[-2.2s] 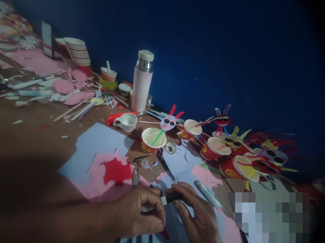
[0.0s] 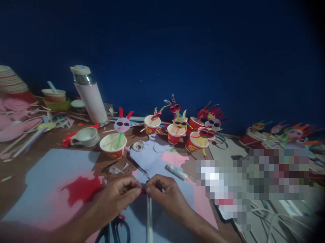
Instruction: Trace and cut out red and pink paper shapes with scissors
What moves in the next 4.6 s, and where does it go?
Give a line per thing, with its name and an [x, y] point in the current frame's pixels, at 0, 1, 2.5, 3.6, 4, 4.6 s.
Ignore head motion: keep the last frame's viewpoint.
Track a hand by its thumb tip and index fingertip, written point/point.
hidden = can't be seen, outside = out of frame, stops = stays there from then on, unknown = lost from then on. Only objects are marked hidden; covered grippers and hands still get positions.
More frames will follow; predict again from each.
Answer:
glue tube: [176, 172] [176, 172] [161, 195] [183, 186] [189, 184] [169, 198]
small red paper cutout: [143, 191] hidden hidden hidden [163, 197] [163, 197]
left hand: [141, 189]/[139, 194] [140, 197]/[142, 204] [155, 199]/[159, 190] unknown
right hand: [148, 188]/[148, 194] [166, 186]/[164, 190] [169, 201]/[163, 193] unknown

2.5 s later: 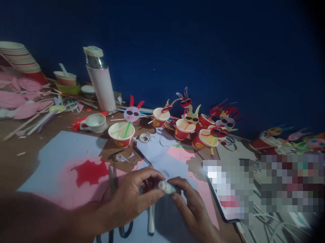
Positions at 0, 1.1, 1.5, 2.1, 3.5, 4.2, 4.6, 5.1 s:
glue tube: [168, 188] [189, 182] [196, 180] [175, 192] [171, 183] [172, 186] [172, 190] [173, 184]

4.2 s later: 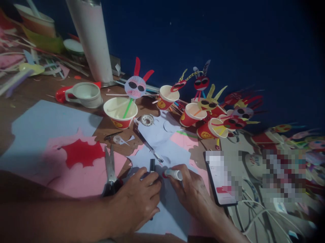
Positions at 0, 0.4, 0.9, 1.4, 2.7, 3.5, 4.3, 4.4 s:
glue tube: [174, 174] [173, 178] [174, 172] [184, 168] [188, 146] [157, 152] [143, 152] [143, 149]
small red paper cutout: [165, 175] [165, 175] [165, 175] hidden [160, 170] [159, 159] [153, 153] [154, 153]
left hand: [162, 210]/[157, 197] [162, 209]/[157, 198] [162, 209]/[157, 197] [162, 208]/[158, 197] [161, 168]/[155, 178] [158, 161]/[160, 164] [150, 159]/[150, 164] [150, 163]/[153, 167]
right hand: [171, 176]/[171, 175] [171, 177]/[170, 176] [172, 176]/[171, 175] [184, 167]/[182, 167] [186, 148]/[185, 142] [160, 161]/[164, 150] [144, 168]/[145, 166] [150, 167]/[142, 168]

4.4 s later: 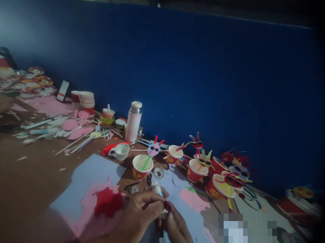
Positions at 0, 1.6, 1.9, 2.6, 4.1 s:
glue tube: [160, 197] [156, 204] [162, 201] [174, 195] hidden
small red paper cutout: [167, 206] [162, 209] [161, 208] [157, 200] [160, 178]
left hand: [167, 203]/[168, 212] [160, 205]/[162, 210] [159, 203]/[161, 210] [154, 197]/[158, 202] [154, 190]/[152, 179]
right hand: [166, 213]/[158, 219] [152, 221]/[153, 218] unknown

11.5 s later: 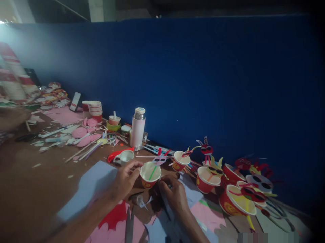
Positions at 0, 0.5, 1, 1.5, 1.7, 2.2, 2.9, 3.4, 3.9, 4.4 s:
left hand: [141, 167]/[144, 166] [140, 167]/[144, 167] [140, 168]/[144, 168] [140, 168]/[143, 168] [139, 169]/[143, 169] [139, 169]/[143, 169] [138, 168]/[142, 168] [138, 168]/[141, 169] [135, 167]/[138, 166] [131, 166]/[135, 166]
right hand: [162, 180]/[159, 182] [162, 181]/[158, 179] [163, 180]/[158, 179] [163, 180]/[159, 181] [163, 180]/[159, 180] [163, 179]/[159, 179] [163, 179]/[159, 175] [164, 178]/[159, 175] unknown

